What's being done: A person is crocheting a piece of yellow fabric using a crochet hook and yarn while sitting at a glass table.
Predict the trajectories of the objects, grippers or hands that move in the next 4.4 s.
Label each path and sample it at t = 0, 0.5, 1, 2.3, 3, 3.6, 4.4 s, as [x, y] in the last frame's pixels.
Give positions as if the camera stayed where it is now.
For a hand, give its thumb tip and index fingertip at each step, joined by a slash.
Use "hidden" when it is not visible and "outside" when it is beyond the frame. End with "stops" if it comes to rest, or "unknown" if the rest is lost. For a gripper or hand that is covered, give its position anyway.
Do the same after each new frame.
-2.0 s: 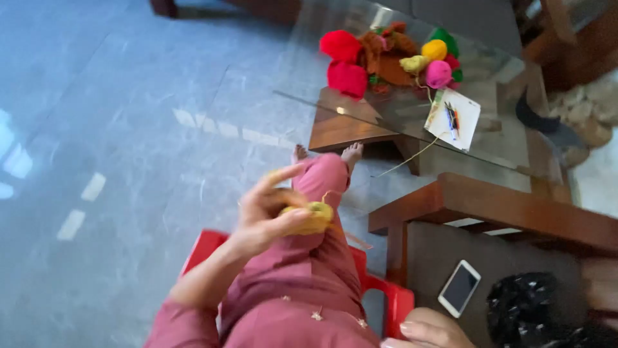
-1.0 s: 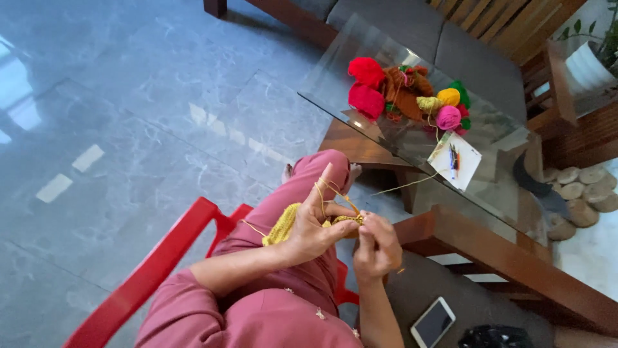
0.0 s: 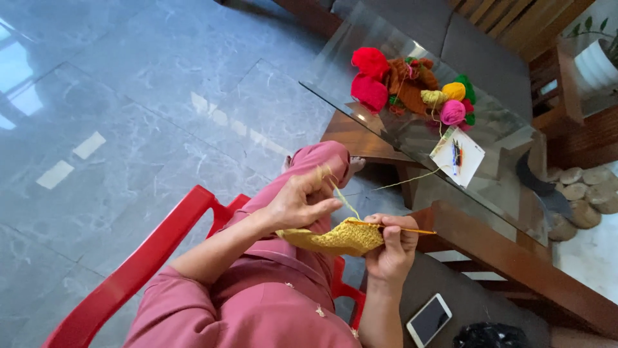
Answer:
yellow crocheted fabric: [340, 238] [336, 245] [374, 251] [429, 278] [391, 250] [390, 257] [382, 257]
orange crochet hook: [394, 228] [389, 228] [429, 229] [493, 277] [444, 241] [440, 247] [431, 240]
left hand: [339, 201]/[330, 170] [341, 182]/[344, 192] [284, 129]/[285, 119] [395, 193]/[393, 195] [284, 193]/[302, 198] [298, 237]/[302, 236] [361, 214]/[386, 172]
right hand: [395, 227]/[387, 222] [388, 228]/[378, 225] [424, 228]/[413, 224] [481, 272]/[478, 265] [429, 236]/[424, 232] [425, 237]/[420, 235] [426, 240]/[419, 233]

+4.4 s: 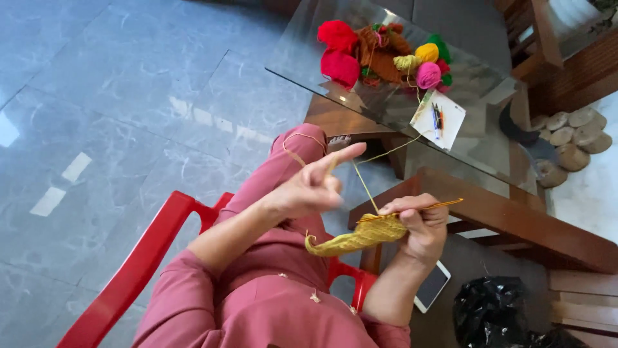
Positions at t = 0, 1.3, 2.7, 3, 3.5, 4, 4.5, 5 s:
yellow crocheted fabric: [365, 235] [347, 209] [328, 234] [328, 236] [325, 236] [315, 240] [322, 240] [334, 215]
orange crochet hook: [410, 211] [380, 198] [395, 212] [365, 203] [383, 208] [393, 222] [391, 214] [388, 218]
left hand: [338, 196]/[357, 150] [367, 193]/[357, 144] [349, 204]/[341, 171] [351, 200]/[325, 135] [339, 207]/[324, 133] [332, 205]/[334, 136] [342, 206]/[337, 141] [347, 200]/[334, 140]
right hand: [405, 211]/[398, 205] [370, 197]/[373, 190] [388, 210]/[383, 205] [354, 204]/[360, 197] [383, 212]/[377, 203] [389, 223]/[387, 214] [388, 216]/[385, 208] [390, 217]/[384, 209]

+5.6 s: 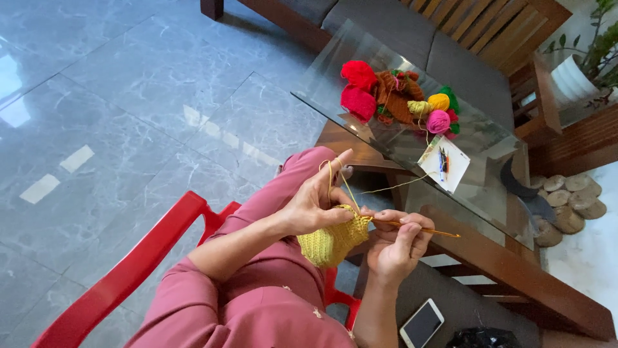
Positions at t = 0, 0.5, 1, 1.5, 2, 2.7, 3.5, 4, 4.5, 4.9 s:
yellow crocheted fabric: [333, 240] [331, 240] [340, 230] [329, 243] [335, 243] [344, 251] [344, 247] [330, 241] [328, 243] [325, 244]
orange crochet hook: [408, 226] [408, 231] [380, 247] [400, 246] [413, 240] [401, 220] [390, 219] [371, 228] [407, 241] [407, 236]
left hand: [352, 217]/[350, 150] [351, 216]/[351, 152] [357, 205]/[352, 152] [352, 220]/[351, 159] [352, 217]/[361, 162] [348, 202]/[332, 205] [352, 224]/[345, 144] [361, 219]/[338, 149] [356, 224]/[347, 147] [351, 220]/[362, 157]
right hand: [420, 228]/[408, 224] [411, 229]/[402, 226] [370, 236]/[374, 229] [395, 245]/[389, 234] [409, 236]/[404, 234] [408, 218]/[396, 220] [391, 218]/[382, 218] [364, 217]/[366, 219] [406, 240]/[400, 235] [407, 232]/[403, 231]

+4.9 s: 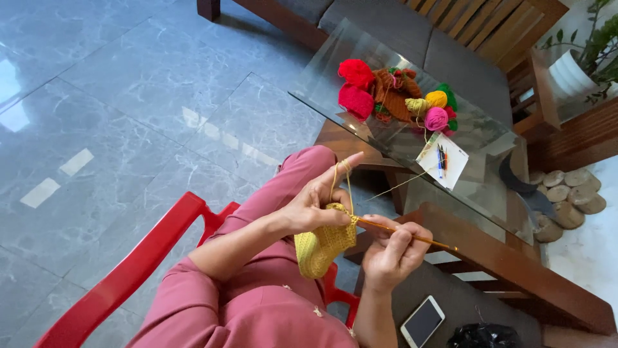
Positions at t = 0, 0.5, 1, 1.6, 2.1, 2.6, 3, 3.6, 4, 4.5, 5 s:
yellow crocheted fabric: [323, 244] [332, 247] [326, 241] [317, 244] [337, 228] [325, 238] [321, 241] [326, 231] [326, 220] [323, 235] [328, 242]
orange crochet hook: [406, 235] [373, 219] [388, 231] [393, 234] [376, 227] [396, 219] [395, 223] [368, 235] [360, 219] [390, 237] [379, 220]
left hand: [350, 219]/[360, 156] [362, 217]/[345, 155] [352, 218]/[346, 147] [333, 214]/[364, 178] [360, 218]/[357, 165] [350, 218]/[358, 171] [349, 219]/[359, 171] [354, 202]/[352, 160] [350, 195]/[343, 155] [347, 210]/[356, 169] [353, 218]/[363, 172]
right hand: [405, 230]/[402, 230] [374, 220]/[375, 221] [380, 228]/[381, 223] [394, 236]/[394, 232] [368, 220]/[373, 219] [403, 222]/[399, 218] [402, 224]/[397, 222] [362, 223]/[364, 222] [350, 214]/[355, 211] [389, 231]/[387, 232] [375, 216]/[377, 218]

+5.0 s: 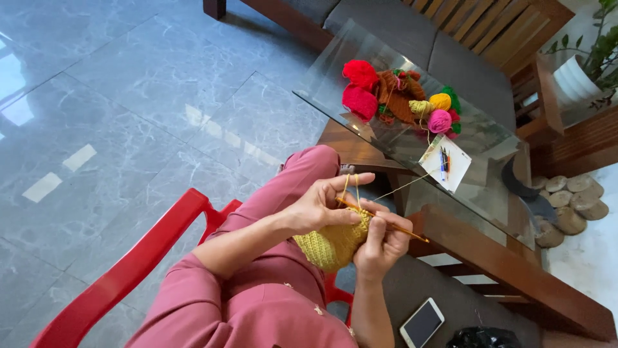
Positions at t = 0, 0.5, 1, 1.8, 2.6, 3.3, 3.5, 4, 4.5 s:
yellow crocheted fabric: [332, 242] [330, 235] [329, 236] [335, 245] [319, 240] [346, 226] [344, 230] [331, 239] [327, 238]
orange crochet hook: [383, 220] [368, 218] [403, 241] [376, 219] [401, 238] [383, 228] [403, 224] [409, 223] [399, 238]
left hand: [358, 218]/[368, 172] [362, 210]/[342, 146] [354, 218]/[347, 148] [364, 214]/[357, 157] [343, 215]/[368, 168] [369, 224]/[367, 166] [365, 219]/[372, 172] [357, 227]/[369, 174] [358, 216]/[366, 170]
right hand: [380, 217]/[382, 219] [363, 216]/[367, 217] [399, 232]/[399, 238] [374, 218]/[378, 221] [400, 241]/[402, 237] [379, 226]/[381, 232] [403, 225]/[406, 224] [410, 222]/[412, 220] [391, 226]/[388, 235]

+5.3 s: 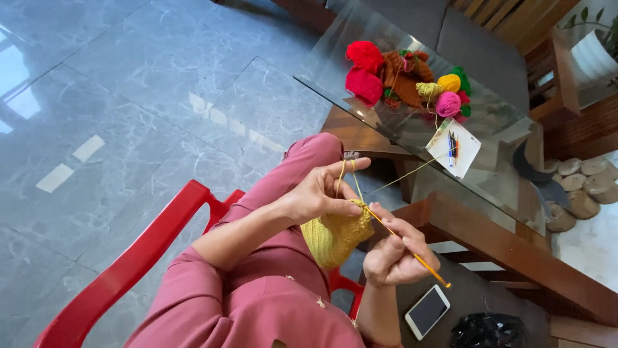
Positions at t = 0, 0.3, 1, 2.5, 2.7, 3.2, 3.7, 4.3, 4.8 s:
orange crochet hook: [406, 245] [408, 232] [407, 235] [404, 234] [399, 235] [397, 241] [393, 238] [403, 248] [386, 221]
left hand: [358, 215]/[368, 160] [359, 214]/[371, 164] [355, 208]/[364, 156] [355, 205]/[361, 144] [345, 209]/[370, 164] [352, 203]/[363, 154] [362, 212]/[361, 153] [347, 206]/[370, 168] [369, 215]/[370, 162]
right hand: [404, 242]/[409, 242] [401, 223]/[407, 231] [401, 226]/[405, 233] [394, 232]/[401, 231] [395, 236]/[406, 235] [391, 238]/[404, 240] [388, 237]/[399, 239] [398, 248]/[410, 248] [384, 217]/[390, 221]

